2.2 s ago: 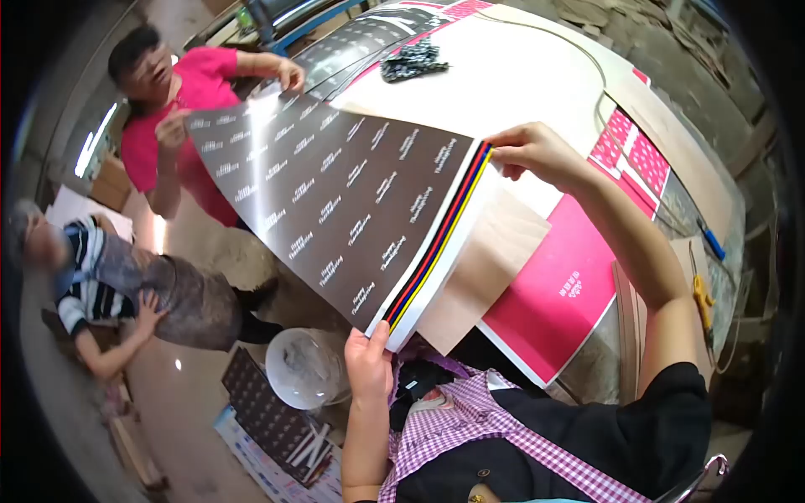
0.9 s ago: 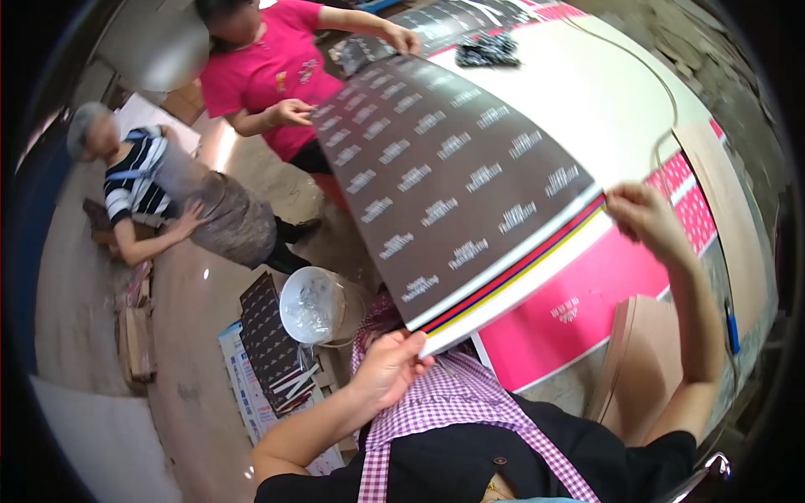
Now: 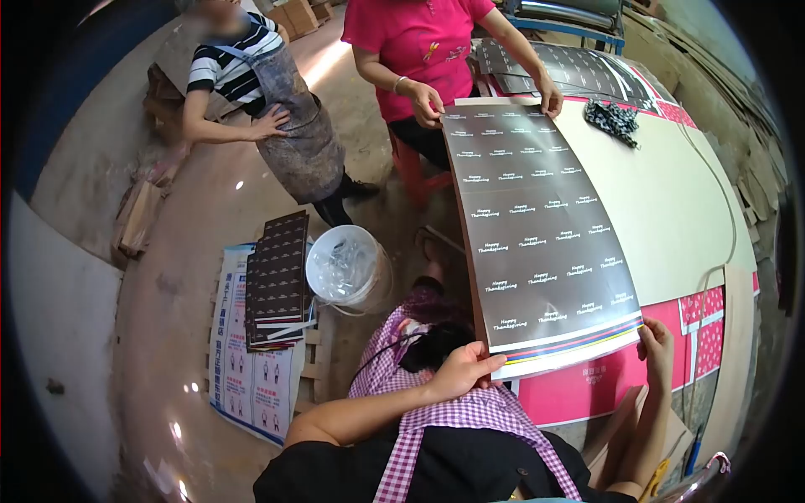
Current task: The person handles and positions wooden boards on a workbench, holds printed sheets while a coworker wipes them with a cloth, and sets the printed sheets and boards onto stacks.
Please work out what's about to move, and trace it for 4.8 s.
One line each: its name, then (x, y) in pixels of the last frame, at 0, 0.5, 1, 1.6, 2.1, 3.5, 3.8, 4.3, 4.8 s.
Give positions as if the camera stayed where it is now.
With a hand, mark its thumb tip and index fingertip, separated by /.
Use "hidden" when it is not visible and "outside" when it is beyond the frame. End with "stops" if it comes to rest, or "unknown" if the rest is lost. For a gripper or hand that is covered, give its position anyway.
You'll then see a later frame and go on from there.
brown Happy Thanksgiving printed sheet with striped edge: (535, 226) (533, 220) (531, 215) (550, 213) (621, 249) (598, 231) (598, 230) (599, 229) (578, 226)
left hand: (503, 358)/(505, 359) (498, 357)/(501, 361) (492, 338)/(491, 346) (490, 337)/(496, 339) (498, 335)/(510, 330) stops
right hand: (643, 325)/(640, 320) (639, 322)/(635, 318) (640, 307)/(639, 301) (665, 303)/(663, 292) (692, 290)/(687, 280) (671, 298)/(667, 293) stops

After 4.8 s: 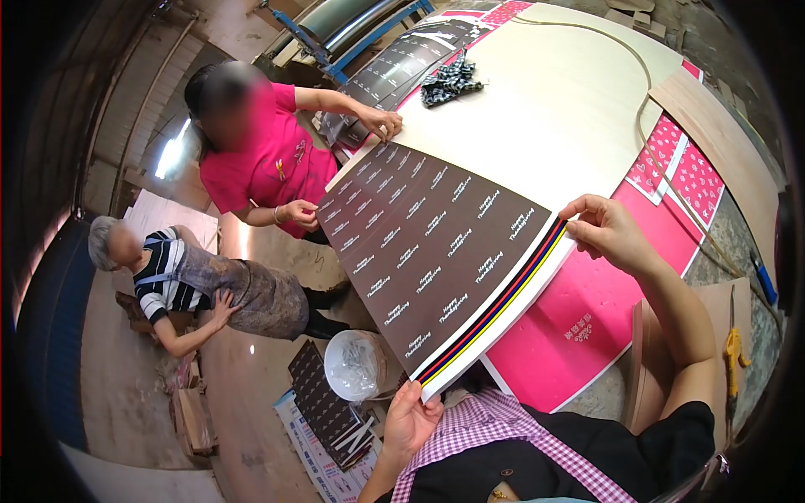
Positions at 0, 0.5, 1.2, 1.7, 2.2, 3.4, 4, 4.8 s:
brown Happy Thanksgiving printed sheet with striped edge: (430, 245) (430, 247) (428, 249) (425, 251) (452, 242) (475, 225) stops

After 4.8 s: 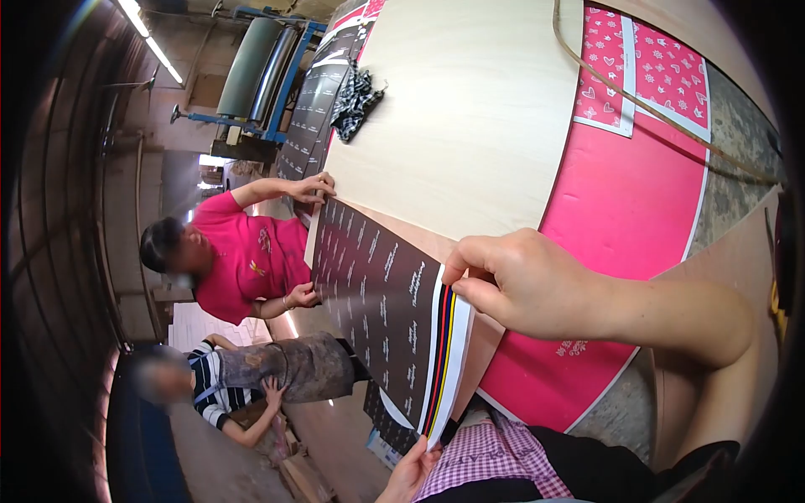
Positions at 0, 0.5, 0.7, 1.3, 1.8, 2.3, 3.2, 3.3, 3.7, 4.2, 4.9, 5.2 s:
brown Happy Thanksgiving printed sheet with striped edge: (381, 296) (375, 312) (367, 314) (354, 338) (347, 339) (348, 336) (253, 362) (242, 361) (235, 365) (216, 354) (309, 369) (335, 353)
left hand: (414, 435)/(429, 445) (426, 433)/(443, 436) (434, 430)/(451, 425) (433, 429)/(447, 429) (436, 429)/(450, 425) (440, 429)/(450, 429) (232, 435)/(239, 435) (223, 435)/(229, 432) (220, 431)/(228, 427) (209, 411)/(213, 409) (365, 461)/(373, 459) (410, 451)/(419, 452)
right hand: (468, 283)/(464, 282) (472, 288)/(469, 284) (471, 291)/(465, 283) (459, 285)/(452, 269) (442, 284)/(438, 270) (442, 276)/(439, 261) (290, 173)/(290, 154) (270, 174)/(271, 155) (254, 194)/(256, 175) (229, 184)/(231, 167) (384, 238)/(384, 229) (446, 234)/(442, 224)

